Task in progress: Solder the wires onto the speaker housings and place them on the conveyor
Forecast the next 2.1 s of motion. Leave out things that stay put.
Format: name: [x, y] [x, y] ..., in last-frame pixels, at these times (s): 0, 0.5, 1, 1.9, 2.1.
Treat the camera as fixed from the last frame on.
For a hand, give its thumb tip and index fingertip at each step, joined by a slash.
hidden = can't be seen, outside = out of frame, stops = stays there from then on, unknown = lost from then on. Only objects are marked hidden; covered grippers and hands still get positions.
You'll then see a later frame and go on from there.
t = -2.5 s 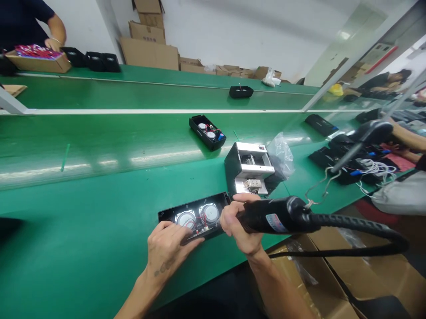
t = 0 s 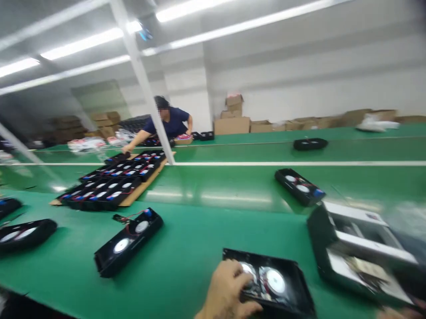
black electric screwdriver: [363, 312] [413, 317] outside outside outside
black speaker housing: [268, 284] [256, 278] [257, 277] [258, 284] [256, 285]
left hand: [262, 302]/[254, 279] [268, 308]/[266, 299] [266, 300]/[272, 301] [272, 309]/[275, 307] [270, 309]/[272, 306]

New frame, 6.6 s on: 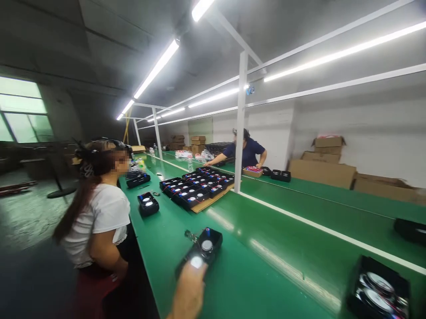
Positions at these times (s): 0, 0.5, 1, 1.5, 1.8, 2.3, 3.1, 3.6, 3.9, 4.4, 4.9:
black speaker housing: [201, 253] [245, 317] outside outside outside outside outside outside outside outside outside

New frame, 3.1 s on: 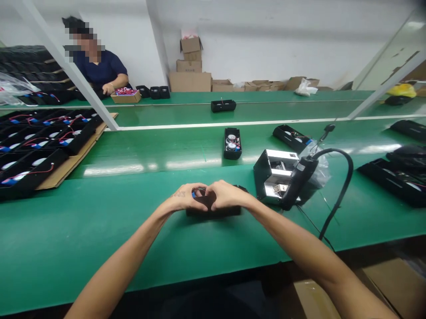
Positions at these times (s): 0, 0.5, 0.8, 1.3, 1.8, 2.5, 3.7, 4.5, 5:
black electric screwdriver: [298, 183] [298, 183] [298, 183] [298, 183] [298, 183] [298, 183] [354, 177] [312, 203] [300, 202]
black speaker housing: [214, 202] [214, 202] [214, 202] [213, 201] [215, 202] [220, 213] [225, 211] stops
left hand: [206, 210]/[209, 192] [207, 210]/[209, 192] [207, 209]/[209, 193] [207, 208]/[208, 193] [208, 210]/[209, 194] [205, 229]/[215, 211] [225, 224]/[220, 212] stops
right hand: [213, 211]/[208, 203] [211, 210]/[210, 204] [209, 210]/[211, 204] [209, 208]/[208, 201] [209, 210]/[209, 203] [218, 227]/[212, 226] [312, 171]/[325, 171] [265, 203]/[276, 193] unknown

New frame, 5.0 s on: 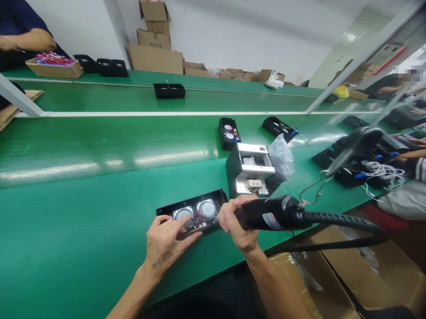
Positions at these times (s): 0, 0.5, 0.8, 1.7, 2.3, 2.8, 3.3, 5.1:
black electric screwdriver: [268, 215] [258, 214] [307, 171] [232, 215] [216, 227] [243, 204] [274, 187] [264, 182]
black speaker housing: [193, 215] [193, 214] [195, 215] [189, 214] [189, 213] [189, 214] [189, 193] [186, 179]
left hand: [196, 230]/[190, 218] [197, 230]/[190, 217] [196, 229]/[189, 216] [194, 226]/[190, 214] [188, 226]/[188, 229] [195, 224]/[189, 213] [185, 179]/[183, 180] [170, 160]/[176, 167]

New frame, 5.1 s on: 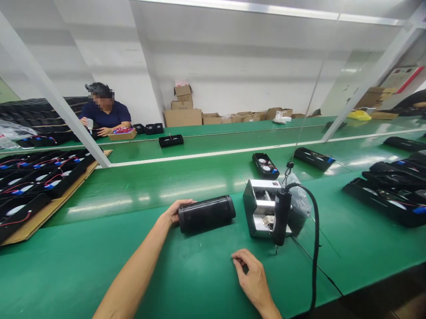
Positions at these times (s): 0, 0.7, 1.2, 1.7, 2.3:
black speaker housing: [206, 214] [198, 180] [191, 172] [194, 173] [194, 173]
left hand: [192, 197]/[197, 203] [187, 169]/[188, 170] [202, 175]/[199, 171] [188, 218]/[189, 206] [191, 223]/[190, 213]

